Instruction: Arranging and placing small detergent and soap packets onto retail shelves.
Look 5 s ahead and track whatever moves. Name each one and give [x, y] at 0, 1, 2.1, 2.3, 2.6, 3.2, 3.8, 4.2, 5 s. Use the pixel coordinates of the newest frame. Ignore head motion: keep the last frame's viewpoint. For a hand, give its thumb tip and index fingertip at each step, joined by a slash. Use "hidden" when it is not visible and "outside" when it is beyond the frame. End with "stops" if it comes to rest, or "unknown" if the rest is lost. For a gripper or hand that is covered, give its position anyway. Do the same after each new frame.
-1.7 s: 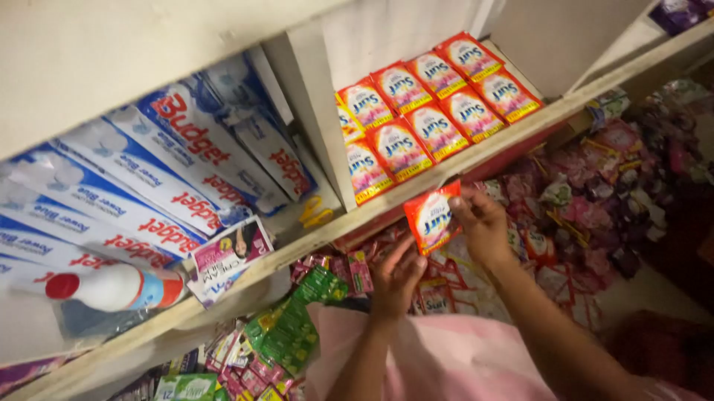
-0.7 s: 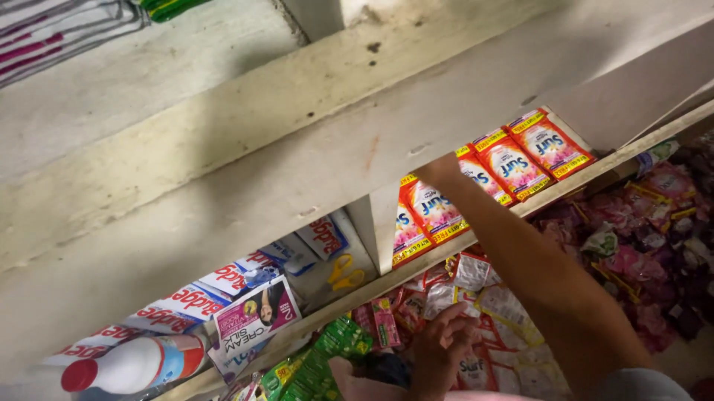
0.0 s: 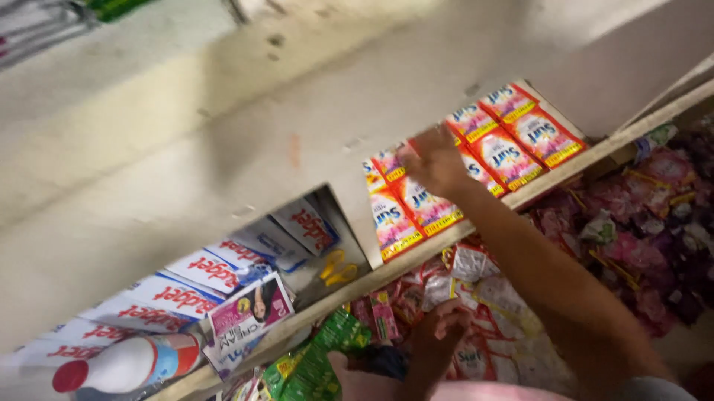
red Surf detergent sachet: [393, 166] [440, 169] stops
red Surf detergent sachet: hidden hidden outside outside outside [507, 386] outside outside outside
left hand: [465, 322]/[461, 303] [459, 318]/[455, 306] outside/[524, 388] outside [516, 396]/[515, 383] [506, 378]/[499, 371] outside/[531, 398] [523, 400]/[520, 383] [519, 398]/[518, 380]
right hand: [404, 157]/[409, 146] [479, 351]/[487, 344] outside outside outside/[535, 390] [529, 385]/[528, 375] outside/[547, 391] outside outside

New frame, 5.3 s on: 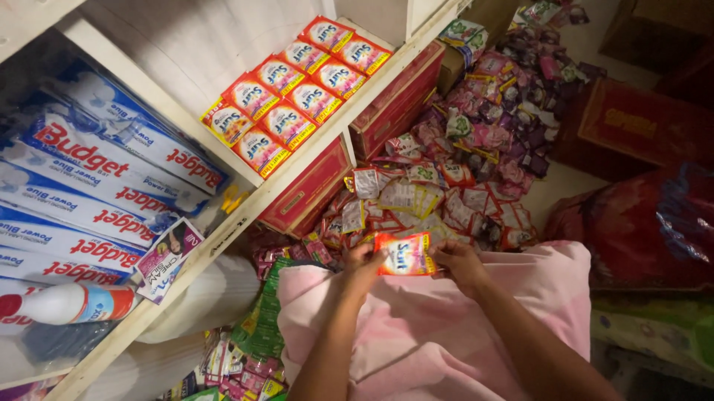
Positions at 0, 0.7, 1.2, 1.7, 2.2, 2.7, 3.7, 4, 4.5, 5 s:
red Surf detergent sachet: [405, 254] [390, 254] [386, 243] [396, 245] [457, 275] [423, 284] [417, 266] [414, 262] stops
left hand: [388, 252]/[390, 248] [378, 248]/[384, 239] [365, 241]/[376, 233] [404, 262]/[403, 246] [440, 243]/[409, 228] [393, 244]/[428, 241] [399, 253]/[403, 253] [393, 251]/[396, 249] [391, 248]/[394, 246] [406, 262]/[398, 248]
right hand: [434, 251]/[432, 253] [445, 235]/[431, 241] [455, 228]/[438, 238] [457, 231]/[434, 223] [455, 239]/[422, 234] [424, 253]/[427, 245] [440, 258]/[430, 253] [436, 270]/[429, 266] [440, 263]/[435, 265] [447, 254]/[451, 267]

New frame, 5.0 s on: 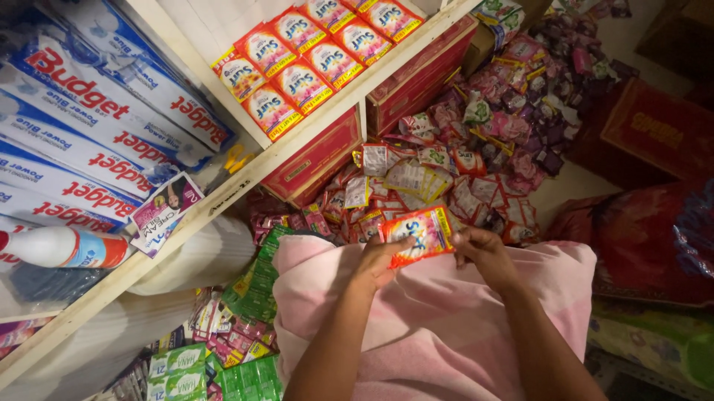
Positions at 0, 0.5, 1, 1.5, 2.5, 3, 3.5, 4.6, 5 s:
red Surf detergent sachet: [417, 236] [424, 244] [432, 245] [430, 249] [431, 245] [433, 245] [417, 217] [354, 87] [342, 75]
left hand: [412, 240]/[405, 224] [415, 241]/[412, 234] [417, 242]/[417, 234] [411, 235]/[415, 232] [418, 242]/[419, 231] [428, 253]/[424, 246] [409, 219]/[411, 212] [369, 182]/[372, 180] [371, 183]/[374, 182]
right hand: [455, 238]/[457, 251] [459, 235]/[458, 241] [471, 237]/[469, 242] [461, 235]/[462, 244] [448, 233]/[440, 230] [450, 225]/[446, 236] [432, 187]/[430, 199] [359, 58]/[364, 66] [336, 51]/[339, 52]

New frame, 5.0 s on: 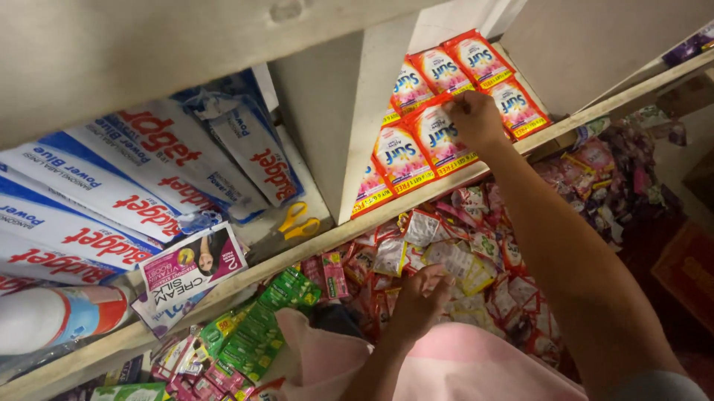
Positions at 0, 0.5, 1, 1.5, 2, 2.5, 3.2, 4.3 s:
red Surf detergent sachet: [443, 135] [423, 126] [451, 135] stops
red Surf detergent sachet: hidden hidden hidden hidden [440, 330] [478, 297] [479, 374] [495, 359]
left hand: [450, 279]/[444, 268] [451, 281]/[447, 270] [429, 280]/[433, 270] [425, 269]/[427, 262] [425, 268]/[427, 264] [441, 275]/[444, 283] [472, 355]/[474, 346] [487, 365]/[490, 349]
right hand: [445, 106]/[446, 107] [422, 133]/[424, 108] [428, 145]/[438, 108] [443, 317]/[443, 293] [450, 311]/[449, 309] [497, 326]/[497, 319] [504, 359]/[505, 368] [498, 367]/[500, 357]

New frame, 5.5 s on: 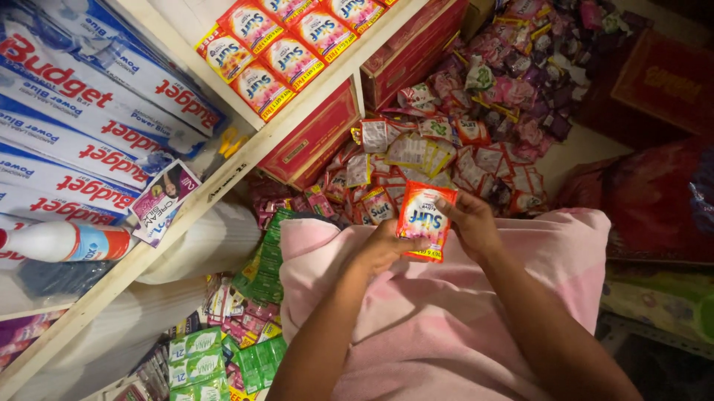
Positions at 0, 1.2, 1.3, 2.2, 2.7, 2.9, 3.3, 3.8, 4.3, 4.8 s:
red Surf detergent sachet: [425, 221] [424, 237] [422, 237] [404, 220] [356, 122] [324, 74] hidden hidden hidden outside
left hand: [427, 241]/[429, 225] [416, 219]/[423, 221] [414, 216]/[422, 218] [395, 207]/[400, 209] [330, 127]/[334, 120] [296, 79]/[297, 74] [340, 140]/[330, 122] [358, 159]/[359, 154] [360, 162]/[356, 158] [371, 168]/[364, 159]
right hand: [441, 202]/[438, 199] [445, 198]/[435, 211] [446, 195]/[431, 208] [419, 199]/[417, 213] [364, 95]/[361, 106] [325, 37]/[330, 50] outside outside [273, 10]/outside [390, 124]/[389, 110]

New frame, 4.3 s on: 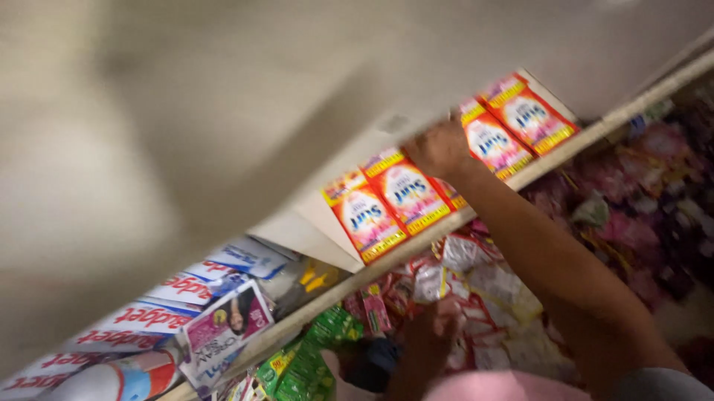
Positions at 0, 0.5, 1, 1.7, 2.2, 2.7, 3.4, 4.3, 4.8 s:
red Surf detergent sachet: [462, 252] [462, 252] [455, 253] outside outside outside [511, 393] [522, 398] outside
left hand: [460, 318]/[451, 303] [477, 337]/[465, 316] [473, 335]/[462, 308] [516, 396]/[520, 354] outside outside [510, 397]/[512, 383] outside/[512, 383] outside/[510, 379]
right hand: [404, 139]/[401, 112] [488, 252]/[488, 235] [457, 255]/[461, 255] outside outside outside outside/[541, 393] outside/[542, 397] outside

